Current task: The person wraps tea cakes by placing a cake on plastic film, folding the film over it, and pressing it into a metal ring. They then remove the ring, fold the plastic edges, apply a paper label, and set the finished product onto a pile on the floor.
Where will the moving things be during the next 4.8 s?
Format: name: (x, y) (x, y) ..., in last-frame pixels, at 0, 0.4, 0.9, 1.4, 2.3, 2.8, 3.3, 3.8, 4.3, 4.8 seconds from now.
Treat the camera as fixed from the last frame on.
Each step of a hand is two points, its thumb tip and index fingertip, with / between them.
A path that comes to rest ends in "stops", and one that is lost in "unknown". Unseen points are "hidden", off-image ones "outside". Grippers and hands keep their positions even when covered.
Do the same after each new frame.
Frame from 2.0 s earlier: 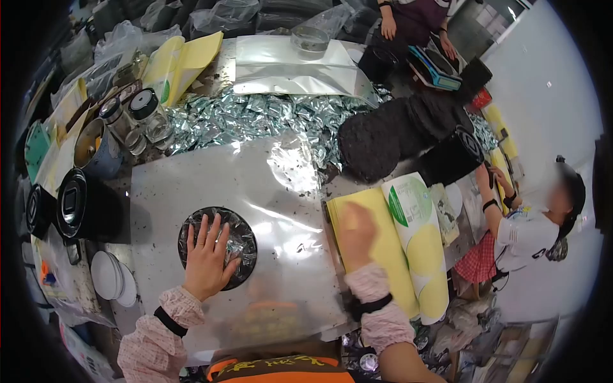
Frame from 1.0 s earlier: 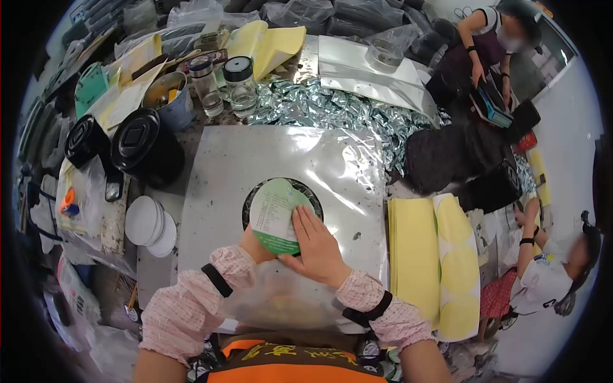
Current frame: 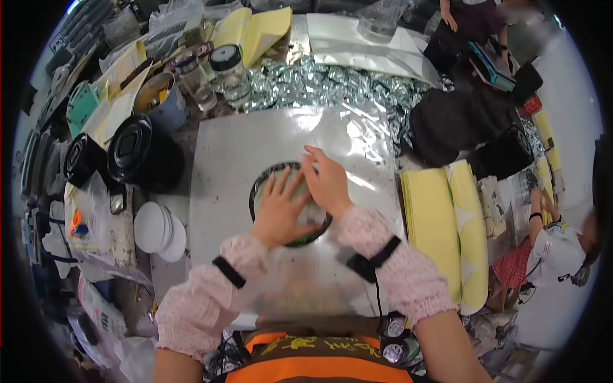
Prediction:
film-wrapped dark tea cake: (291, 204) (291, 206) (291, 206) (197, 359) hidden hidden hidden hidden hidden hidden
round green label: (289, 206) (291, 207) (291, 207) (196, 358) hidden hidden hidden hidden hidden hidden
metal ring: (291, 205) (311, 227) (310, 239) (311, 231) stops
stack of yellow backing sheets: (430, 235) (430, 235) (430, 235) (430, 235) (428, 248) (437, 250) (463, 237) (473, 282) (390, 260) (402, 259)
sheets of green labels: (468, 235) (468, 235) (468, 235) (468, 235) (464, 234) (469, 242) (465, 233) (499, 281) hidden hidden
left hand: (315, 217)/(308, 182) (278, 232)/(272, 208) (210, 216)/(211, 207) (165, 317)/(168, 301) (423, 319)/(421, 316) (444, 318)/(436, 320) (421, 328)/(432, 306) (443, 297)/(463, 266) (370, 279)/(372, 262) (401, 265)/(398, 255)
right hand: (306, 161)/(302, 153) (352, 200)/(349, 185) (343, 225)/(341, 215) (363, 239)/(361, 228) (493, 277)/(487, 279) (485, 301)/(483, 294) (476, 286)/(482, 288) (570, 284)/(568, 259) (484, 277)/(496, 275) (472, 288)/(470, 288)

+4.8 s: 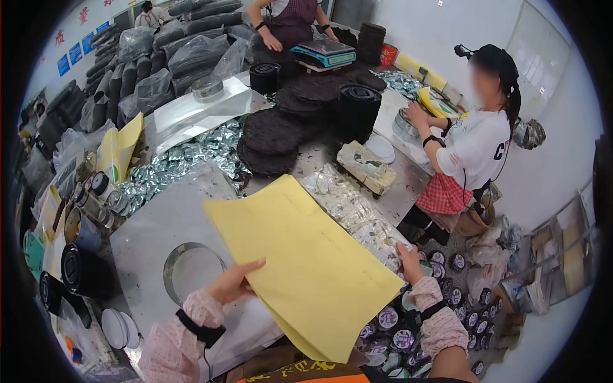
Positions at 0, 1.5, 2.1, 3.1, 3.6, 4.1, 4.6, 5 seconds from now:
metal ring: (196, 276) (196, 276) (196, 276) (196, 276) (191, 281) (181, 288) (198, 372) (179, 271)
sheets of green labels: hidden (346, 222) (358, 203) (358, 209) (348, 208) (334, 206) (316, 204) (316, 204)
clear plastic film sheet: hidden hidden hidden (170, 272) (170, 272) (165, 273) (189, 274) (184, 272)
left hand: (263, 269)/(266, 263) (338, 227)/(328, 198) (343, 206)/(340, 186) (361, 245)/(364, 225) (168, 324)/(164, 323) (183, 368)/(176, 363) (173, 351)/(176, 351) (167, 348)/(165, 345)
right hand: (399, 244)/(402, 244) (397, 283)/(399, 277) (407, 265)/(405, 258) (410, 227)/(414, 230) (243, 274)/(229, 238) (187, 319)/(180, 289) (227, 366)/(200, 353) (210, 304)/(198, 282)

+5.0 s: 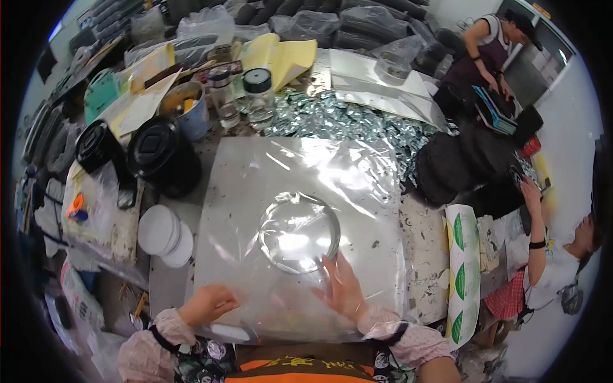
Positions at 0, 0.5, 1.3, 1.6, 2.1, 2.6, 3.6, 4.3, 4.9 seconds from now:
white paper disc: (157, 229) (161, 226) (184, 214) (304, 230) hidden hidden hidden hidden hidden
dark round tea cake: (443, 165) (448, 160) (410, 164) (391, 174) (299, 232) (299, 232) (299, 232) hidden hidden
dark round tea cake: hidden hidden hidden hidden (408, 159) (415, 158) (382, 174) (301, 231) (300, 234)
black round plastic tray: (151, 146) (151, 146) (151, 146) (151, 146) (151, 146) (157, 141) (310, 227) hidden hidden
left hand: (231, 305)/(230, 300) (171, 241)/(168, 235) (183, 233)/(182, 229) (303, 263)/(305, 252) (158, 171)/(153, 170) (159, 167)/(157, 164) (320, 260)/(334, 227) (268, 215)/(269, 198) (293, 245)/(322, 217)
right hand: (316, 287)/(324, 261) (457, 182)/(464, 188) (433, 172)/(444, 168) (413, 187)/(414, 180) (355, 219)/(363, 206) (427, 188)/(429, 166) (409, 196)/(406, 183) (334, 245)/(344, 221) (283, 262)/(283, 229)

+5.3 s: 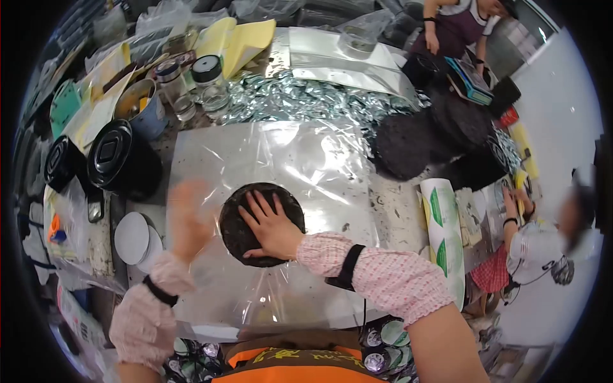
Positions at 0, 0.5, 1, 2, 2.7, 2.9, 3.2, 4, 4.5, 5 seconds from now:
clear plastic film sheet: (268, 225) (269, 226) (290, 226) (255, 212) (263, 223) stops
small foil sachet: hidden hidden hidden hidden hidden hidden (371, 112) (280, 222) (285, 221) (276, 217)
round green label: hidden hidden hidden hidden hidden hidden hidden (454, 298) (454, 297) (451, 251)
left hand: (214, 208)/(213, 191) (234, 269)/(224, 226) (257, 234)/(256, 226) (247, 217)/(244, 206) (281, 237)/(268, 201) (281, 236)/(270, 201) (278, 233)/(271, 197) (275, 237)/(277, 201) (279, 234)/(281, 201) (273, 230)/(279, 205)
right hand: (246, 255)/(242, 207) (246, 253)/(243, 208) (345, 251)/(344, 234) (269, 202)/(258, 199) (318, 159)/(319, 159) (351, 117)/(362, 111) (366, 109)/(369, 111) (435, 305)/(445, 298) (442, 309)/(447, 303) (447, 252)/(457, 242)

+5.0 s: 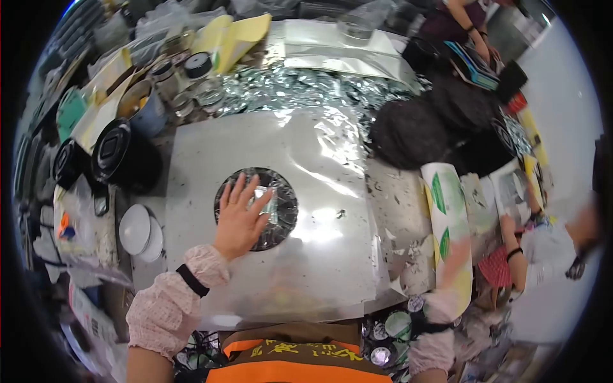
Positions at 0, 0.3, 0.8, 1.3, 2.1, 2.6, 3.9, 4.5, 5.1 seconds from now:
metal ring: (256, 210) (256, 210) (256, 210) (312, 239) (268, 255) (268, 255) (220, 325) (255, 219) (255, 219)
round green label: (454, 239) (251, 207) (250, 206) (247, 209) hidden hidden hidden hidden hidden
clear plastic film sheet: hidden hidden hidden hidden (277, 223) (277, 223) (262, 218) stops
left hand: (263, 217)/(268, 191) (268, 229)/(270, 204) (204, 192)/(211, 183) (270, 240)/(276, 223) (204, 268)/(205, 269) (173, 272)/(173, 274) (201, 303)/(197, 297) (178, 271)/(177, 264) (143, 245)/(140, 245)
right hand: (449, 240)/(460, 230) (263, 242)/(258, 197) (234, 233)/(223, 194) (245, 217)/(240, 184) (451, 275)/(453, 268) (468, 263)/(467, 260) (260, 339)/(257, 329) (302, 296)/(297, 278) (435, 140)/(446, 143)

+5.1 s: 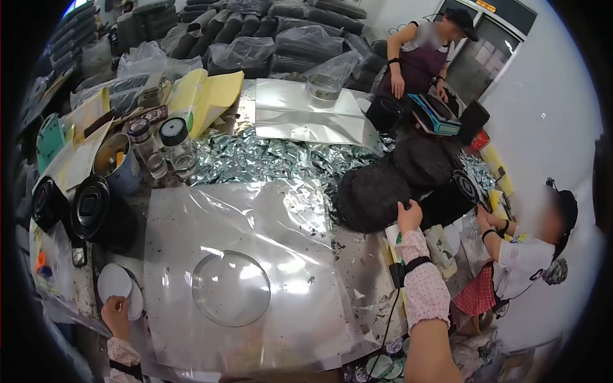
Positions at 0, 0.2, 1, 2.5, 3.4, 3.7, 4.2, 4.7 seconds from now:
dark round tea cake: (377, 193) (382, 188) (229, 285) (230, 285) hidden hidden hidden hidden
black round plastic tray: (89, 207) (89, 207) (89, 207) (233, 281) hidden hidden hidden hidden
dark round tea cake: hidden hidden (365, 202) (281, 223) (221, 293) (223, 288) (225, 287) (224, 293)
left hand: (122, 302)/(120, 302) (120, 300)/(119, 299) (98, 260)/(94, 255) (251, 311)/(257, 283) (200, 283)/(192, 259) (231, 302)/(242, 268) (192, 272)/(188, 258) (188, 311)/(173, 287)
right hand: (398, 201)/(409, 201) (409, 199)/(413, 195) (261, 266)/(265, 251) (303, 227)/(297, 213) (218, 316)/(211, 268) (223, 315)/(215, 278) (219, 312)/(210, 273) (218, 311)/(209, 269)

